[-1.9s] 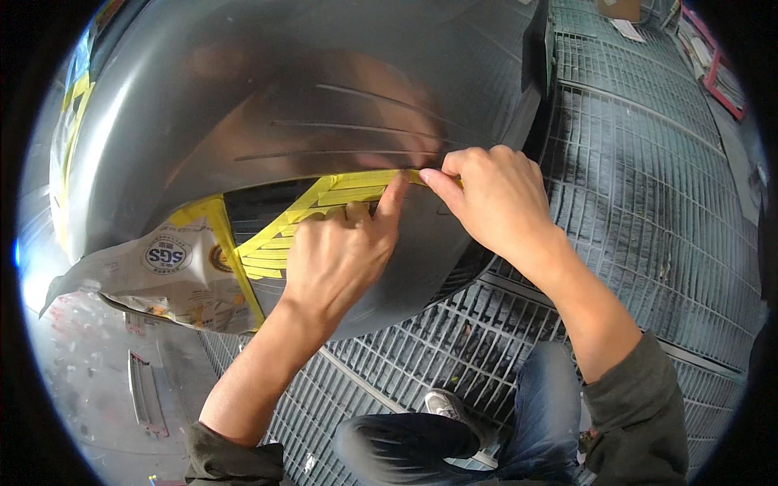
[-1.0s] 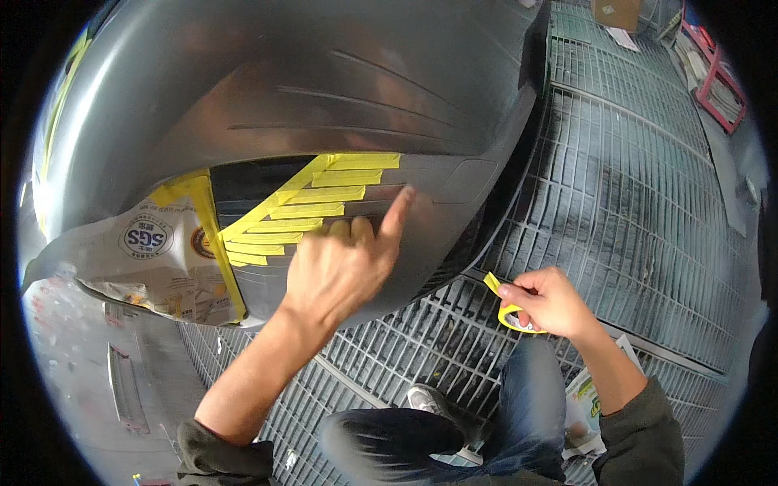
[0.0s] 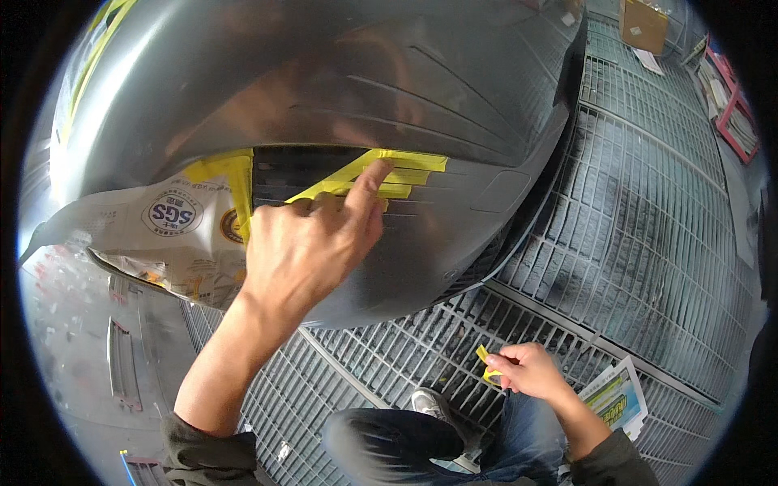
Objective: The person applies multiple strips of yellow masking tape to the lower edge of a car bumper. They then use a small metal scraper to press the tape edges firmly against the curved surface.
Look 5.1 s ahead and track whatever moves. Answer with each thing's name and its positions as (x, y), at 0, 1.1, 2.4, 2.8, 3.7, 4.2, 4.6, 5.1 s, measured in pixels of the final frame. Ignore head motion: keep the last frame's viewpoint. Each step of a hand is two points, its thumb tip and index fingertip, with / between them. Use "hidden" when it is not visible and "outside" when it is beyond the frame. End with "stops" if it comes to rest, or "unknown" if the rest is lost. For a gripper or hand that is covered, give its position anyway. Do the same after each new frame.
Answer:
yellow masking tape roll: (492, 373) (624, 348) (611, 354) stops
small metal blade: hidden (589, 346) (578, 301) (524, 295) (363, 162) (366, 158) (381, 152) (392, 150)
left hand: (359, 205)/(379, 152) (384, 375)/(387, 367) (501, 334)/(483, 305) (408, 314)/(422, 310) (317, 264)/(285, 232) (316, 264)/(287, 231) (300, 265)/(271, 232) (309, 268)/(276, 232)
right hand: (487, 359)/(492, 374) (614, 342)/(625, 336) (542, 314)/(544, 311) (439, 332)/(436, 316) (296, 244)/(269, 238) (297, 243)/(270, 237) (291, 247)/(261, 240) (302, 241)/(273, 232)

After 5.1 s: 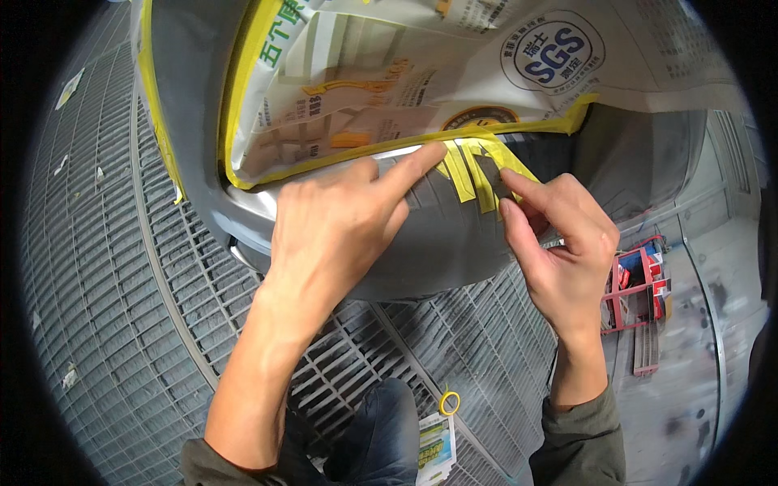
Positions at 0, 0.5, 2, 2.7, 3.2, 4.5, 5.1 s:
small metal blade: (494, 177) (474, 166) (478, 164) (482, 183) (487, 190) (488, 197) (490, 195)
left hand: (387, 203)/(435, 150) (382, 221)/(436, 165) (397, 216)/(433, 165) (386, 215)/(434, 164) (385, 214)/(431, 164) stops
right hand: (507, 208)/(506, 178) (480, 196)/(477, 165) (483, 211)/(479, 188) (492, 233)/(487, 206) (495, 243)/(489, 213) (510, 237)/(503, 218) (513, 235)/(507, 219)

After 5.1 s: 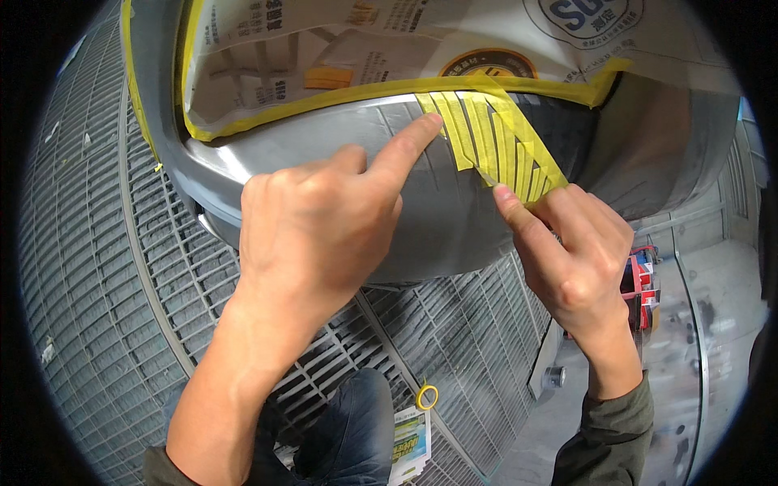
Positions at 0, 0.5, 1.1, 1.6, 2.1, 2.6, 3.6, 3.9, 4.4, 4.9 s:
small metal blade: (487, 179) (491, 217) (466, 288) (421, 330) (405, 338) (402, 343) (393, 353) (462, 289) (476, 205) (471, 204)
narrow yellow tape offcut: hidden hidden (431, 129) (431, 132) (420, 134) (414, 128) (432, 187) (442, 195) stops
left hand: (361, 179)/(424, 122) (374, 173)/(422, 125) (419, 160)/(419, 125) (417, 119)/(407, 100) (407, 119)/(397, 110) (407, 119)/(396, 111) (421, 221)/(413, 222) (433, 237)/(423, 235) (433, 243)/(423, 234) (429, 243)/(420, 235)
right hand: (516, 219)/(511, 199) (524, 267)/(512, 230) (460, 312)/(474, 283) (418, 345)/(426, 322) (406, 355)/(410, 335) (403, 360)/(407, 340) (394, 367)/(399, 348) (455, 306)/(463, 283) (471, 229)/(490, 195) (468, 224)/(485, 189)

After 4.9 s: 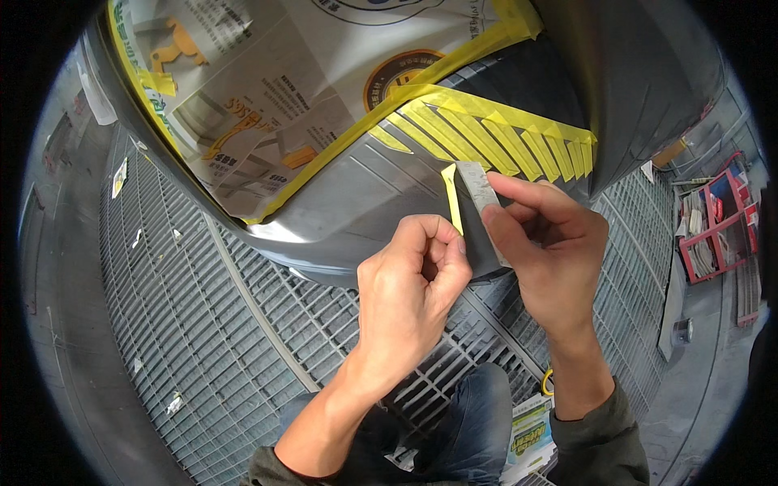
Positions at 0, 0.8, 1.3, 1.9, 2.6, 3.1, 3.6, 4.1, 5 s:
small metal blade: (480, 194) (505, 207) (528, 177) (480, 137) (484, 120) (449, 120) (445, 123) (432, 120) (435, 120)
narrow yellow tape offcut: (453, 199) (480, 222) (499, 293) hidden hidden hidden hidden hidden hidden
left hand: (458, 243)/(446, 239) (474, 265)/(467, 257) (486, 252)/(461, 269) (410, 173)/(417, 110) (396, 185)/(430, 135) (418, 214)/(445, 162) (421, 213)/(446, 163) (424, 211)/(442, 169) (427, 214)/(437, 178)
right hand: (485, 214)/(488, 174) (507, 226)/(512, 187) (536, 205)/(537, 166) (506, 164)/(486, 122) (512, 146)/(492, 107) (479, 145)/(458, 114) (477, 146)/(454, 117) (470, 148)/(438, 122) (476, 167)/(451, 141)

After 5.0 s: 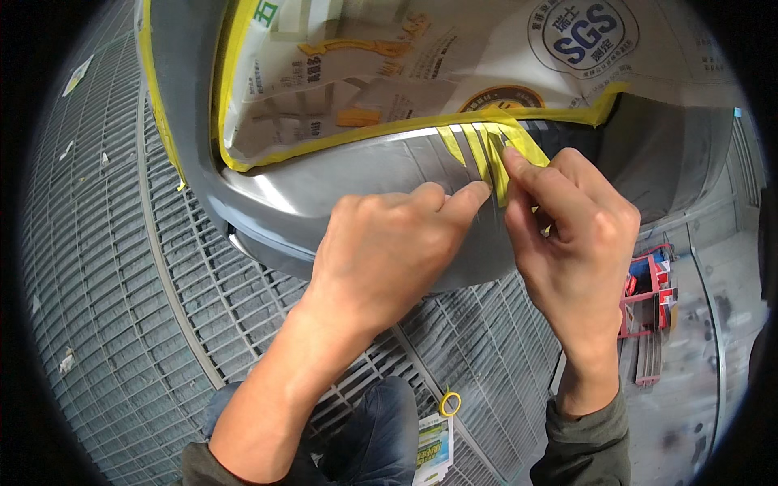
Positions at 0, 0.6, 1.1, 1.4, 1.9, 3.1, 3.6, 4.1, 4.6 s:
small metal blade: (501, 147) (507, 175) (510, 192) (511, 200) (513, 207) stops
left hand: (442, 222)/(463, 193) (446, 221)/(463, 201) (446, 223)/(456, 214) (447, 224)/(455, 215) (446, 223)/(455, 217) (433, 238)/(488, 203) stops
right hand: (514, 198)/(513, 171) (522, 221)/(522, 195) (525, 238)/(522, 209) (525, 245)/(522, 214) (525, 250)/(521, 219) (530, 250)/(526, 222) (528, 246)/(526, 219) (535, 239)/(527, 220) (526, 246)/(524, 222)

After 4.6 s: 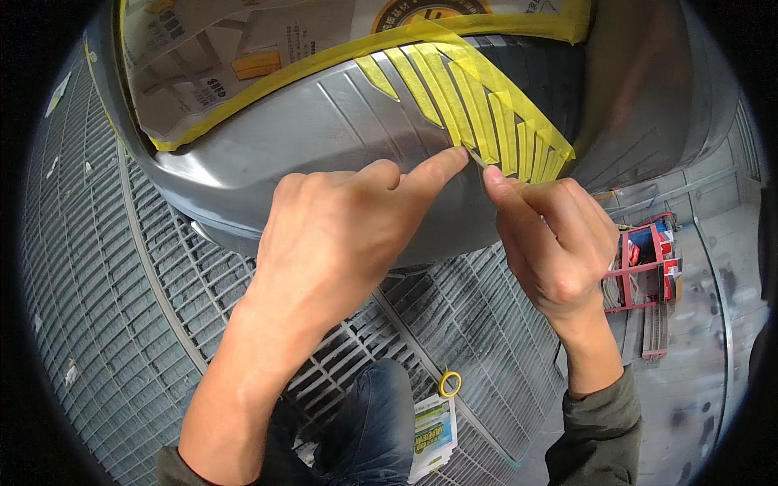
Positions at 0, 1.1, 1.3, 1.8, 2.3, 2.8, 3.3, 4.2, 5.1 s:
small metal blade: (478, 160) (485, 160) (484, 157) (481, 268) (444, 300) (437, 316) (434, 322) (424, 330) (463, 313)
narrow yellow tape offcut: hidden hidden hidden (419, 96) (426, 95) (409, 92) (409, 94) (433, 170) (535, 262)
left hand: (379, 207)/(448, 155) (371, 208)/(443, 154) (383, 191)/(428, 147) (381, 113)/(379, 78) (400, 74)/(386, 50) (386, 84)/(377, 71) (388, 78)/(373, 68) (432, 217)/(422, 213) (514, 293)/(512, 280)
right hand: (504, 207)/(495, 174) (509, 198)/(505, 181) (518, 207)/(512, 183) (485, 284)/(491, 271) (447, 317)/(452, 302) (441, 331)/(445, 317) (439, 338)/(443, 323) (430, 344)/(434, 329) (434, 349)/(440, 332)

